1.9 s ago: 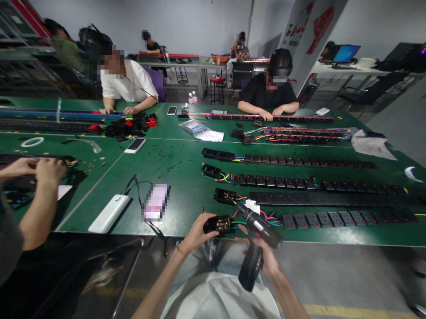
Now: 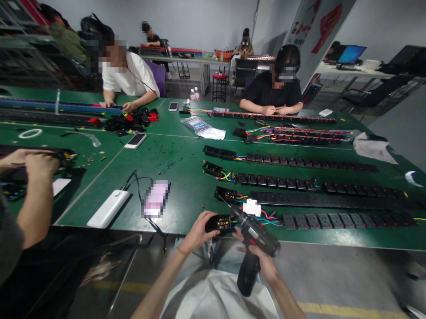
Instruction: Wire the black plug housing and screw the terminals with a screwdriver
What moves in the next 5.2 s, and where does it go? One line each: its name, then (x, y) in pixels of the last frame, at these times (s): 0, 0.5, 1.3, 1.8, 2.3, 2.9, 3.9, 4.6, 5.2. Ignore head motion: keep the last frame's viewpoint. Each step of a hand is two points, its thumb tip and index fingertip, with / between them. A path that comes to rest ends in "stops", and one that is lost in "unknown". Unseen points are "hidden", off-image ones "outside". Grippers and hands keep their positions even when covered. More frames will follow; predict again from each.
black cordless screwdriver: (254, 241) (244, 242) (243, 242) (243, 242) (254, 246) (271, 266) (267, 263) (279, 253) (267, 237)
black plug housing: (220, 224) (217, 226) (216, 224) (216, 224) (216, 224) (220, 223) (219, 223) (214, 224) (210, 223)
small brass terminal screw: (203, 206) (203, 206) (201, 206) (206, 205) (217, 206) (220, 206) (220, 207) (224, 218) hidden
left hand: (218, 231)/(219, 215) (219, 231)/(219, 214) (203, 209)/(206, 203) (206, 206)/(207, 205) (216, 208)/(219, 207) (218, 208)/(221, 207) (217, 209)/(220, 209) (219, 219)/(226, 219) (220, 222)/(223, 223)
right hand: (250, 244)/(244, 229) (237, 245)/(234, 234) (237, 247)/(234, 234) (237, 246)/(234, 232) (247, 248)/(242, 230) (265, 273)/(251, 258) (263, 267)/(248, 256) (276, 259)/(262, 259) (259, 241)/(256, 260)

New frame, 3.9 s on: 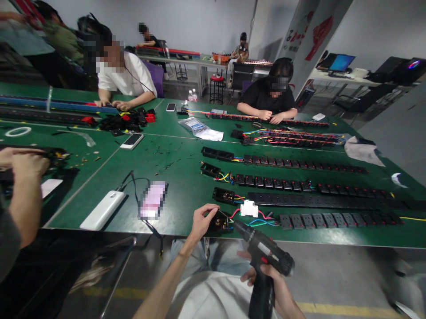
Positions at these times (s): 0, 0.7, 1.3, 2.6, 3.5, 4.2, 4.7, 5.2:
black cordless screwdriver: (266, 261) (277, 251) (265, 236) (243, 223) (254, 227) (262, 232) (267, 233) (268, 235)
black plug housing: (218, 223) (213, 224) (209, 224) (210, 225) (207, 226) (209, 228) stops
small brass terminal screw: (218, 207) (222, 218) hidden hidden hidden hidden hidden hidden
left hand: (216, 209)/(219, 210) (217, 220)/(225, 219) (218, 223)/(221, 223) (217, 226)/(220, 220) (211, 230)/(215, 219) (216, 226)/(218, 224) (219, 225)/(220, 222) (220, 224)/(222, 223)
right hand: (262, 265)/(247, 256) (274, 257)/(260, 258) (258, 240)/(255, 259) (230, 224)/(232, 231) (244, 227)/(242, 234) (254, 231)/(248, 240) (259, 232)/(253, 241) (258, 234)/(253, 242)

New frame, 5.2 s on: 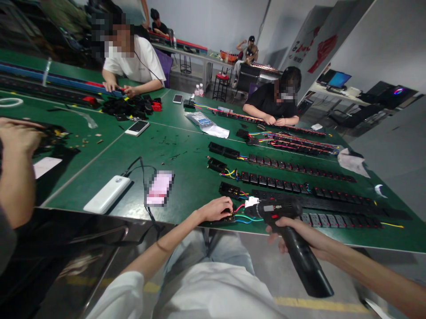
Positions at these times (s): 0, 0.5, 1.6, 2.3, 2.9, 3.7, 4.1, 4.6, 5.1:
black cordless screwdriver: (284, 223) (278, 220) (265, 216) (263, 212) (268, 215) (282, 218) (280, 215) (286, 219) (286, 222)
left hand: (231, 215)/(233, 214) (230, 217)/(232, 215) (228, 217)/(230, 215) (225, 211)/(226, 216) (222, 215)/(226, 216) (225, 206)/(226, 205) (228, 207)/(228, 205) (230, 210)/(231, 208) (229, 212)/(231, 210)
right hand: (276, 222)/(269, 230) (264, 221)/(262, 226) (258, 227)/(254, 223) (254, 219)/(252, 218) (261, 221)/(260, 224) (273, 220)/(272, 232) (271, 217)/(271, 230) (278, 221)/(275, 233) (278, 225)/(275, 236)

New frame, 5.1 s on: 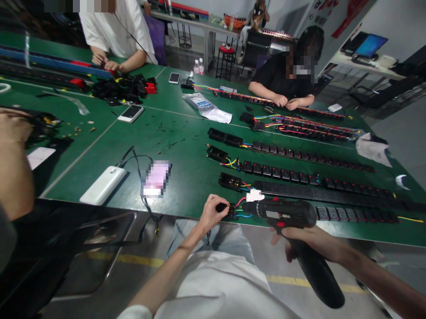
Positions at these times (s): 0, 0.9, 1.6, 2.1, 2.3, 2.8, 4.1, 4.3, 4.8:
black cordless screwdriver: (292, 227) (293, 226) (284, 220) (274, 218) (276, 221) (276, 230) (288, 235) (288, 235) (292, 237)
left hand: (227, 207)/(229, 205) (223, 209)/(231, 205) (225, 216)/(234, 212) (225, 220)/(232, 209) (226, 220)/(230, 211) (225, 217)/(230, 213) (227, 212)/(232, 213) stops
right hand: (280, 230)/(276, 241) (286, 223)/(274, 229) (270, 223)/(267, 230) (260, 223)/(259, 227) (264, 229)/(263, 235) (265, 239)/(265, 248) (277, 241)/(275, 254) (278, 239)/(275, 251) (280, 240)/(277, 252)

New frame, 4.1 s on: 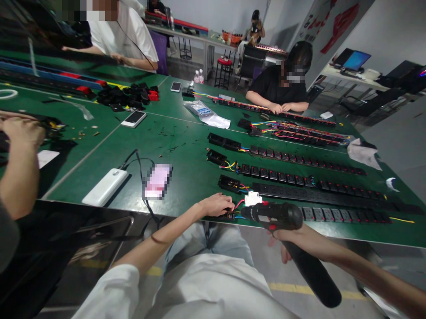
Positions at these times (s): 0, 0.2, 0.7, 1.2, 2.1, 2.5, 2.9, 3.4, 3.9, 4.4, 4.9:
black cordless screwdriver: (283, 228) (283, 227) (287, 229) (297, 231) (300, 231) (286, 222) (275, 214) (258, 203) (272, 227) (264, 208) (261, 212)
left hand: (227, 211)/(231, 213) (227, 211)/(231, 213) (229, 210)/(233, 210) (228, 202)/(229, 202) (225, 210)/(228, 205) (228, 219)/(231, 210) (228, 219)/(228, 210) (229, 220)/(227, 206) (229, 220)/(227, 205) (231, 223)/(229, 208) (232, 224)/(229, 211)
right hand: (273, 234)/(272, 246) (274, 232)/(272, 243) (276, 232)/(274, 245) (286, 233)/(282, 251) (293, 229)/(280, 242) (277, 222)/(269, 232) (264, 217)/(263, 232) (251, 213)/(248, 212) (265, 237)/(264, 241) (261, 223)/(262, 221) (258, 229)/(257, 226)

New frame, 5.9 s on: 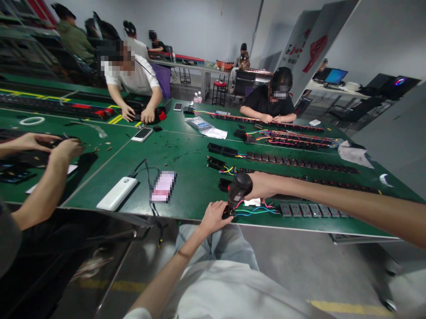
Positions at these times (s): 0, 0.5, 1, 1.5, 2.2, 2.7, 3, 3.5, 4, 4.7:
black cordless screwdriver: (242, 187) (242, 188) (243, 189) (244, 189) (245, 186) (287, 199) (289, 214) (227, 210) (186, 194) (188, 189)
left hand: (232, 217)/(229, 208) (232, 217)/(229, 207) (233, 217)/(231, 210) (234, 218)/(231, 210) (234, 218)/(231, 209) (234, 216)/(233, 204) (234, 212)/(233, 200) (212, 209)/(209, 197) (179, 194)/(182, 191) (184, 195)/(182, 188)
right hand: (247, 200)/(245, 197) (250, 202)/(247, 201) (251, 203)/(248, 201) (250, 205)/(248, 203) (254, 201)/(251, 200) (280, 208)/(275, 203) (280, 216)/(282, 226) (225, 222)/(229, 200) (188, 210)/(194, 187) (191, 203)/(191, 188)

